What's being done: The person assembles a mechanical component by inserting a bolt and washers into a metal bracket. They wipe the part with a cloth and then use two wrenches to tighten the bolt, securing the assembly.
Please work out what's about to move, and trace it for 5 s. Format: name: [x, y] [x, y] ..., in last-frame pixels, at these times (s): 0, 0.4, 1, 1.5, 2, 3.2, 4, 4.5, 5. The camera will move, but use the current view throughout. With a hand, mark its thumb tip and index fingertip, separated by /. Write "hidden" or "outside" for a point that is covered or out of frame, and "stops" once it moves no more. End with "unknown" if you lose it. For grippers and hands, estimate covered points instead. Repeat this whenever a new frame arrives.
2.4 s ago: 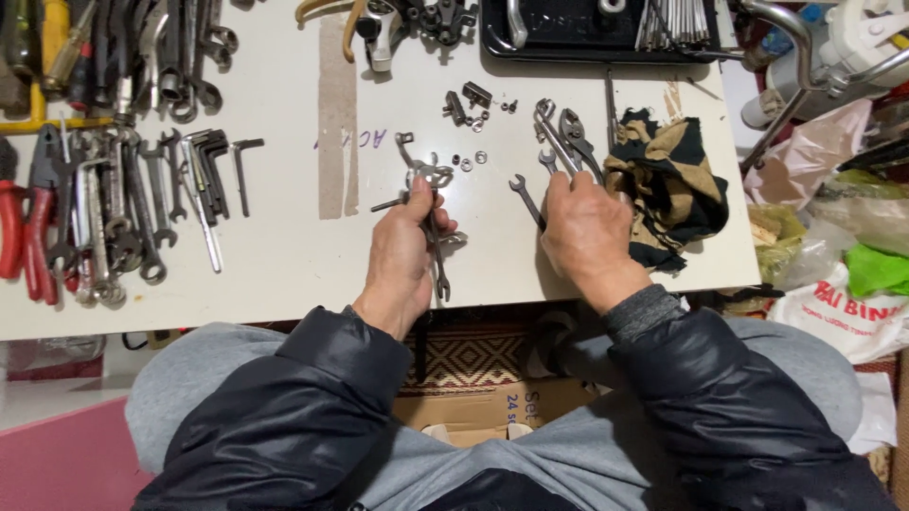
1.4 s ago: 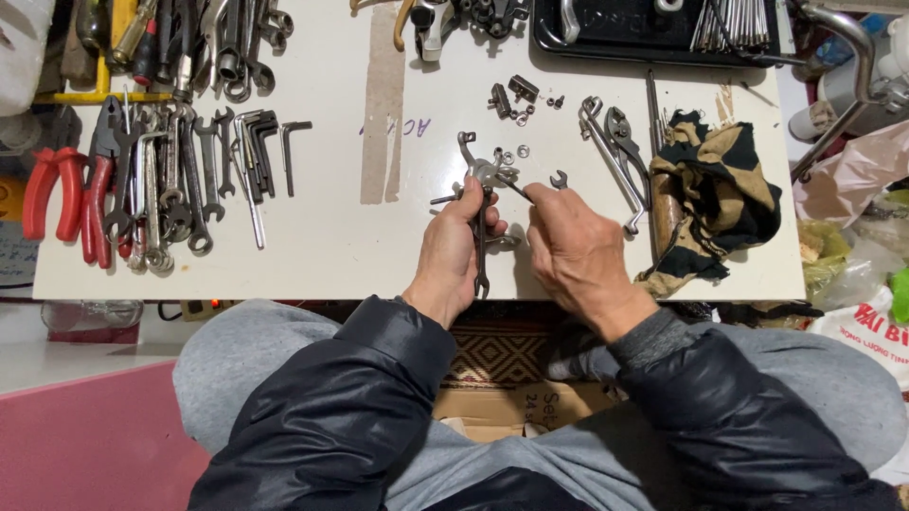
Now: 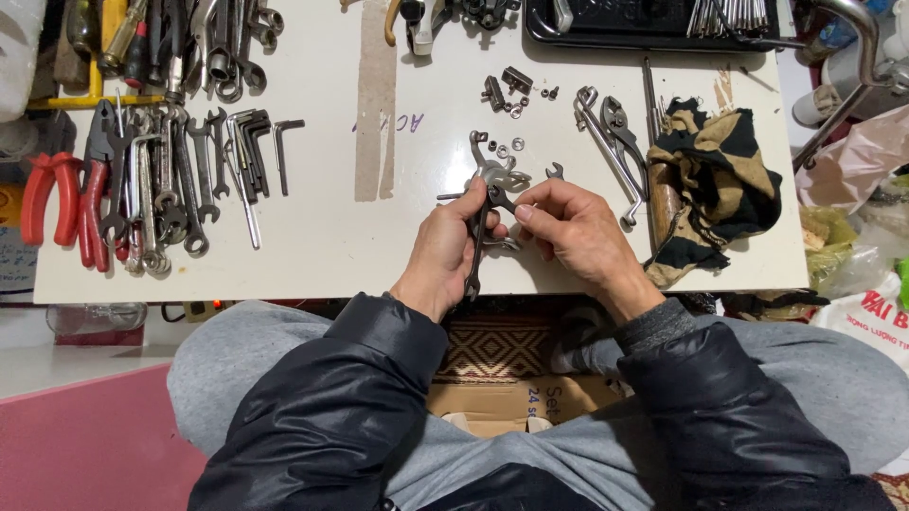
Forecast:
silver bicycle brake caliper: [491, 177] [490, 174] [491, 167] [494, 158] [513, 171] [511, 144] [527, 156] [533, 170] [528, 161]
dark open-end wrench: [477, 248] [478, 246] [486, 240] [487, 233] [484, 251] [498, 224] [497, 243] [495, 250] [502, 241]
grey steel open-end wrench: [525, 216] [515, 228] [506, 231] [521, 212] [542, 218] [517, 217] [547, 215] [549, 220] [551, 212]
left hand: [482, 172]/[494, 199] [482, 174]/[498, 201] [481, 176]/[504, 212] [488, 166]/[501, 191] [501, 175]/[507, 203] [498, 159]/[506, 195] [516, 160]/[525, 192] [516, 171]/[524, 202] [511, 165]/[538, 186]
right hand: [519, 208]/[516, 206] [508, 216]/[506, 223] [505, 212]/[505, 212] [516, 222]/[513, 211] [538, 215]/[528, 207] [520, 201]/[511, 208] [541, 210]/[546, 207] [539, 214]/[543, 212] [537, 203]/[541, 205]

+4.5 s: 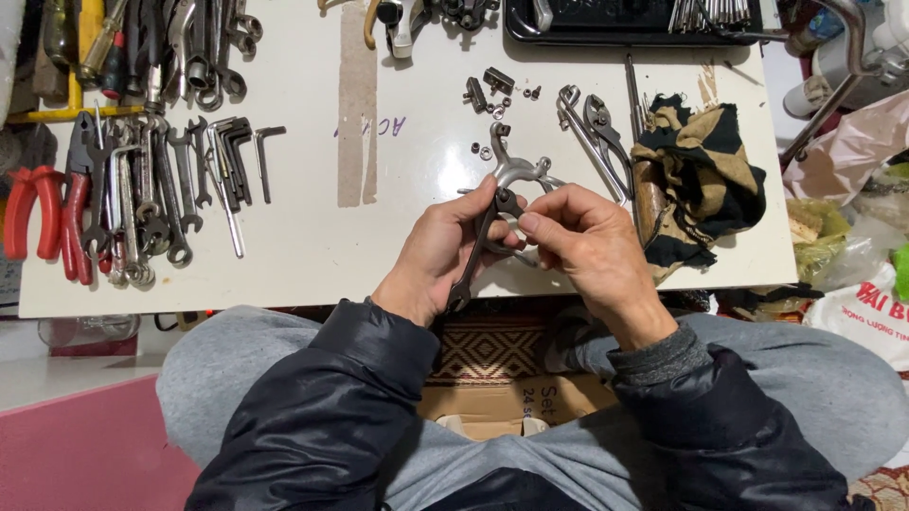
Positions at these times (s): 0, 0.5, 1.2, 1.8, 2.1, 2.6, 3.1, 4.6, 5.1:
silver bicycle brake caliper: [511, 173] [505, 164] [495, 139] [497, 132] [486, 138] [471, 151] [489, 147] [508, 164] [512, 157]
dark open-end wrench: [476, 254] [482, 245] [484, 231] [487, 223] [483, 228] [479, 237] [481, 234] [517, 229] [524, 205]
grey steel open-end wrench: [528, 223] [529, 215] [536, 201] [530, 205] [520, 208] [502, 221] [513, 218] [532, 240] [533, 210]
left hand: [494, 174]/[504, 205] [487, 169]/[517, 189] [480, 139]/[509, 173] [485, 134]/[509, 167] [444, 123]/[504, 182] [421, 132]/[489, 195] [460, 130]/[494, 182] [543, 182]/[539, 188] [485, 142]/[532, 157]
right hand: [518, 217]/[522, 215] [515, 206]/[519, 209] [499, 219]/[535, 191] [461, 288]/[530, 193] [471, 292]/[521, 192] [479, 276]/[505, 218] [512, 232]/[518, 239] [494, 269]/[516, 272] [501, 250]/[515, 248]

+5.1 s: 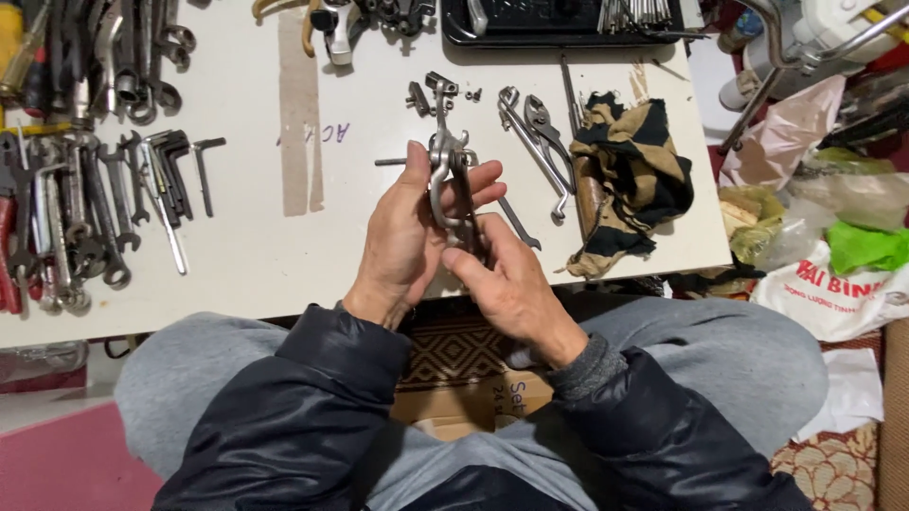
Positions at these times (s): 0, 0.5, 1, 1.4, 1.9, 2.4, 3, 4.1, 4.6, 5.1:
silver bicycle brake caliper: [445, 159] [431, 144] [424, 151] [417, 152] [437, 143] [439, 149] [415, 153] [449, 163] [442, 150] [438, 142]
dark open-end wrench: [460, 206] [442, 212] [423, 219] [438, 209] [456, 194] [440, 214] [506, 177] [512, 189] stops
grey steel open-end wrench: [470, 210] [460, 209] [487, 194] [515, 178] [509, 183] [509, 183] hidden hidden hidden hidden
left hand: [412, 145]/[468, 158] [422, 142]/[440, 160] [408, 143]/[439, 162] [409, 154]/[435, 157] [434, 151]/[451, 152] [420, 139]/[459, 166] [385, 134]/[435, 149] [420, 157]/[464, 173] [417, 144]/[468, 164] [411, 137]/[459, 153]
right hand: [442, 250]/[460, 248] [441, 232]/[445, 232] [479, 196]/[472, 206] [524, 198]/[541, 200] [462, 214]/[457, 200] [443, 229]/[440, 204] [506, 189]/[506, 188] [464, 263]/[485, 97] [475, 219]/[482, 108] [465, 217]/[475, 104]

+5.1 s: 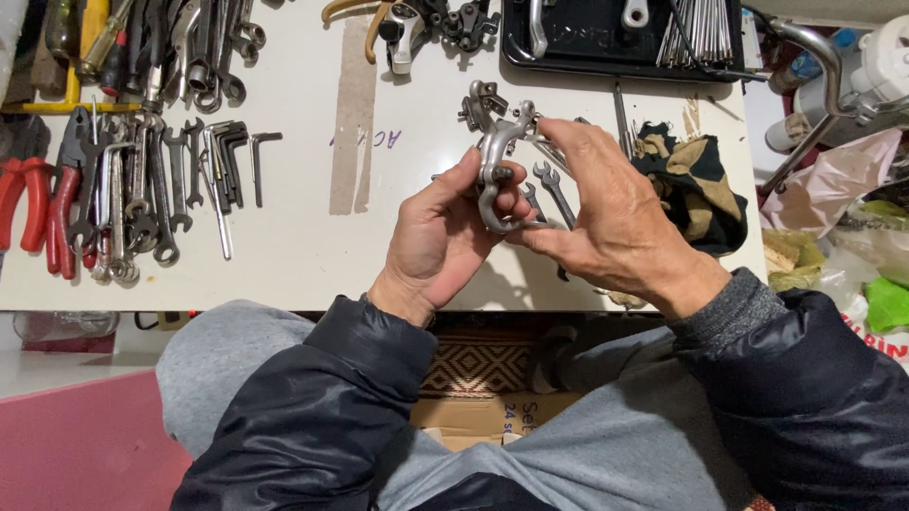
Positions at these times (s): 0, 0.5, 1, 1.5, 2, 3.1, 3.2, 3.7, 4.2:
silver bicycle brake caliper: [496, 159] [527, 134] [517, 156] [513, 152] [535, 147] [526, 137] [530, 139] [530, 140] [530, 149]
left hand: [471, 152]/[515, 171] [488, 168]/[518, 208] [475, 172]/[494, 187] [488, 186]/[502, 192] [487, 153]/[514, 124] [475, 150]/[517, 174] [477, 154]/[520, 173] [481, 151]/[516, 179] [500, 159]/[537, 189]
right hand: [512, 233]/[537, 126] [540, 223]/[554, 124] [552, 234]/[524, 170] [550, 222]/[533, 147] [586, 201]/[534, 183] [592, 164]/[563, 180] [595, 162]/[561, 176] [593, 167]/[565, 182] [599, 132]/[579, 175]

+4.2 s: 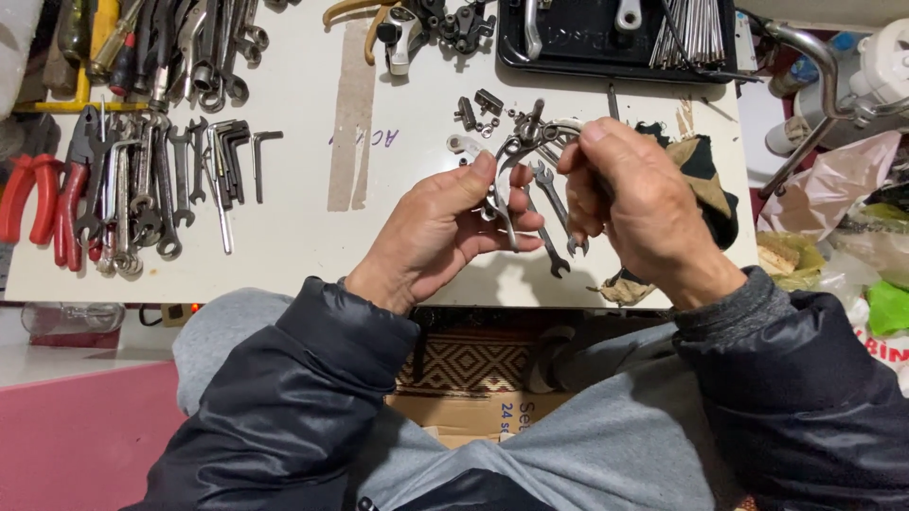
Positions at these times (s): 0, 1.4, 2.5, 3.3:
silver bicycle brake caliper: [520, 146] [462, 206] [463, 215] [464, 215]
dark open-end wrench: [560, 210] [564, 211] [522, 231] [515, 225]
left hand: [491, 155]/[528, 185] [469, 192]/[465, 218] [470, 203]/[474, 228] [470, 206]/[470, 230]
right hand: [587, 130]/[568, 171] [564, 227]/[572, 203] [532, 242]/[519, 227] [520, 231]/[504, 231]

